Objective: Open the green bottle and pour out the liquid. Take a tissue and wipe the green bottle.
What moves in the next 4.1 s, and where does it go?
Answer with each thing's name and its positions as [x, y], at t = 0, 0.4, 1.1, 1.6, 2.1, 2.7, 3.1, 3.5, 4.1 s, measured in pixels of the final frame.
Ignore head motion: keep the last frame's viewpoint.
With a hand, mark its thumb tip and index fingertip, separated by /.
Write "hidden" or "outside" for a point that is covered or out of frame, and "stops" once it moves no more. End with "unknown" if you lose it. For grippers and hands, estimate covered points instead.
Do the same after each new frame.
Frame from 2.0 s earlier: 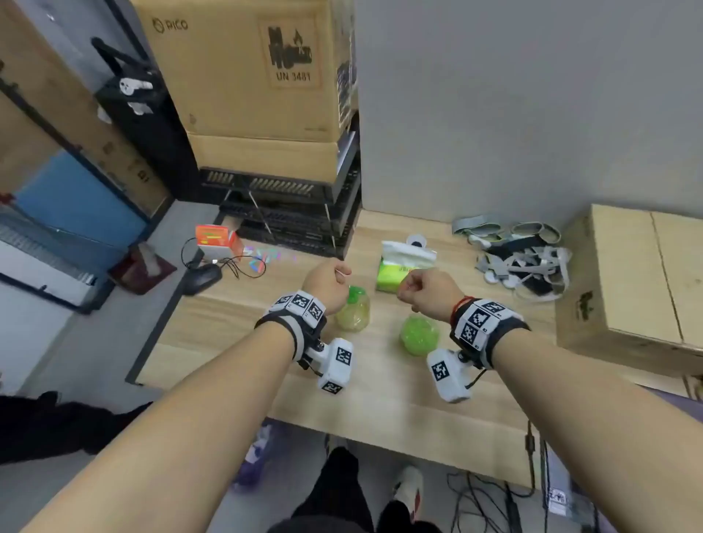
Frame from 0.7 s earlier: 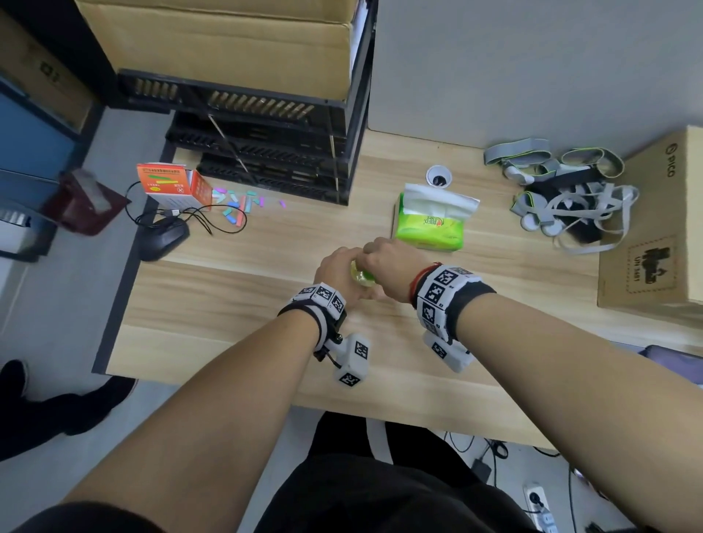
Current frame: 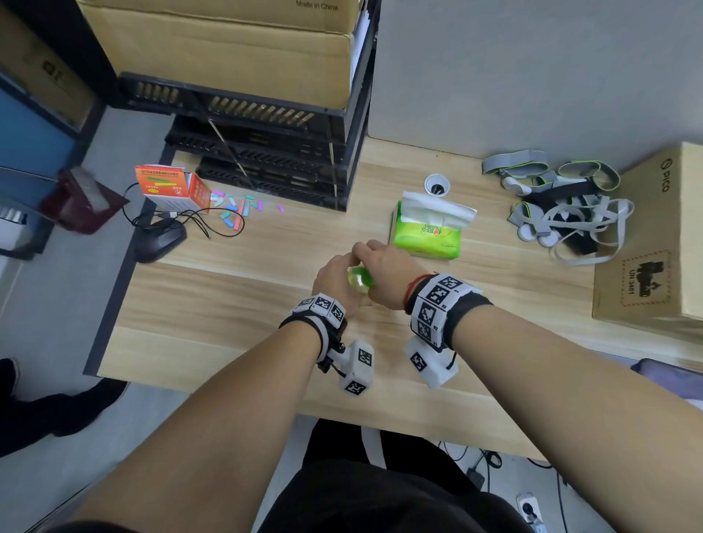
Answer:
clear yellowish bottle: [358, 280] [358, 277] [373, 278] [387, 285] [405, 295] stops
green pump cap: [361, 275] [367, 276] [412, 249] [528, 234] [518, 287] [465, 309] [460, 305] stops
left hand: [375, 299]/[363, 264] [375, 297]/[363, 258] [387, 297]/[357, 249] [443, 294]/[413, 241] [457, 334]/[447, 283] [464, 332]/[441, 287] stops
right hand: [370, 285]/[363, 262] [370, 285]/[366, 260] [405, 269]/[397, 247] [505, 251]/[506, 233] [500, 303]/[501, 282] [476, 317]/[458, 300] [467, 311]/[462, 302] [459, 307]/[470, 297] [459, 315]/[466, 287]

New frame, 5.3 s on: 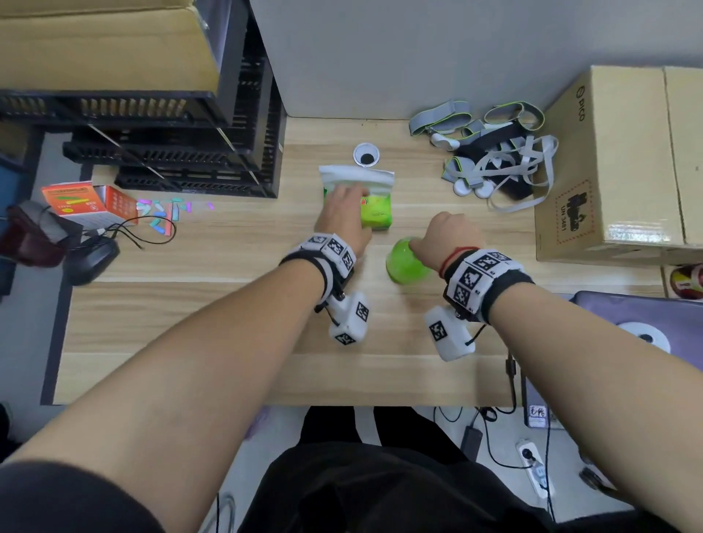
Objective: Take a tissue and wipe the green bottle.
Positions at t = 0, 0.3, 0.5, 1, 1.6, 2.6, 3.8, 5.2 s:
round green bottle: [405, 262] [412, 257] [412, 257] [410, 263] [410, 264] [422, 263] [422, 262] hidden
green tissue pack: [367, 206] [367, 206] [367, 206] [355, 197] [363, 208] [351, 205] stops
white tissue: [358, 178] [375, 184] [376, 181] [366, 158] [384, 154] [397, 269] [403, 271] [409, 268]
left hand: [368, 230]/[365, 193] [363, 192]/[360, 174] [360, 172]/[360, 172] [352, 140]/[343, 142] [360, 127]/[358, 143] [391, 261]/[395, 255] [394, 259]/[399, 266] [395, 256]/[407, 261]
right hand: [417, 238]/[440, 231] [421, 211]/[452, 222] [405, 225]/[431, 242] [397, 240]/[422, 249] [397, 240]/[421, 248] [412, 235]/[425, 242] [414, 235]/[423, 247] [414, 234]/[423, 251]

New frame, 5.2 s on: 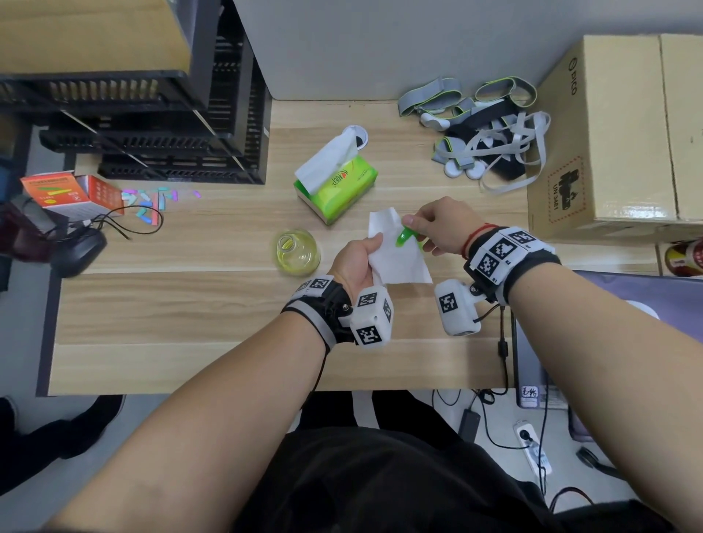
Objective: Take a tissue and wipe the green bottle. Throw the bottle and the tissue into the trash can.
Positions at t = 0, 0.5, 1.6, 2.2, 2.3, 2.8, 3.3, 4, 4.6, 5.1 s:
round green bottle: hidden [412, 246] hidden [403, 244] [397, 249] stops
green tissue pack: [338, 187] [338, 187] [338, 187] [338, 187] [338, 187] [338, 187] [330, 182] [323, 163] [327, 149] [327, 149]
white tissue: [397, 251] [385, 254] [404, 253] [384, 265] [378, 263] [401, 232] [327, 204] [354, 204] [339, 166] [350, 179]
white tissue: [327, 162] [327, 162] [327, 162] [327, 162] [327, 162] [327, 162] [318, 163] [320, 152] [338, 76] [371, 199]
left hand: [382, 239]/[395, 244] [373, 237]/[390, 245] [393, 228]/[403, 239] [387, 253]/[383, 248] [380, 249]/[374, 242] [396, 217]/[405, 220] [337, 208]/[326, 211] [351, 208]/[356, 194] [348, 171]/[345, 172] [368, 188]/[370, 181]
right hand: [401, 216]/[412, 233] [402, 215]/[410, 232] [405, 216]/[410, 234] [401, 217]/[413, 231] [399, 212]/[411, 206] [390, 225]/[395, 217] [334, 176]/[329, 143] [332, 148]/[340, 148] [352, 81]/[363, 91] [382, 185]/[374, 184]

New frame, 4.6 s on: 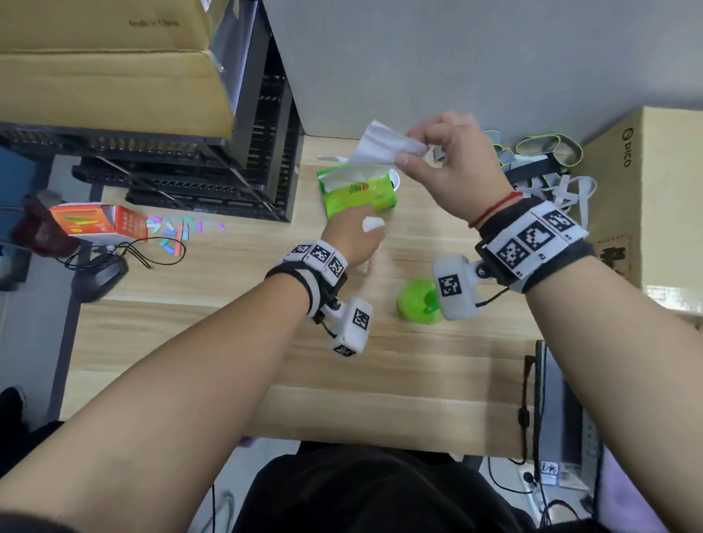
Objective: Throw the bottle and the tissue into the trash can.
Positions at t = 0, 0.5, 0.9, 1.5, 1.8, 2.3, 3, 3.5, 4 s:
clear yellowish bottle: [317, 300] [317, 300] [317, 300] [317, 300] [317, 300] [317, 300] [317, 300] [310, 299] [224, 347]
round green bottle: [420, 301] [420, 301] [429, 301] [430, 307] [430, 310] [432, 315] [404, 308] stops
white tissue: [372, 224] [384, 245] [415, 334] [431, 321] [429, 318] [405, 325] [256, 264] [281, 308] [207, 362]
white tissue: [383, 146] [405, 272] [416, 337] [432, 324] [431, 321] [406, 328] [255, 266] [279, 309] [204, 365]
left hand: [381, 230]/[378, 231] [402, 258]/[405, 248] [412, 326]/[414, 324] [432, 307]/[421, 295] [436, 305]/[428, 296] [413, 305]/[410, 304] [237, 266]/[253, 248] [263, 309]/[278, 286] [192, 367]/[204, 338]
right hand: [398, 156]/[409, 163] [419, 260]/[411, 257] [433, 313]/[430, 297] [448, 305]/[433, 301] [442, 325]/[436, 304] [430, 320]/[428, 293] [354, 300]/[341, 262] [308, 333]/[310, 274] [229, 384]/[224, 321]

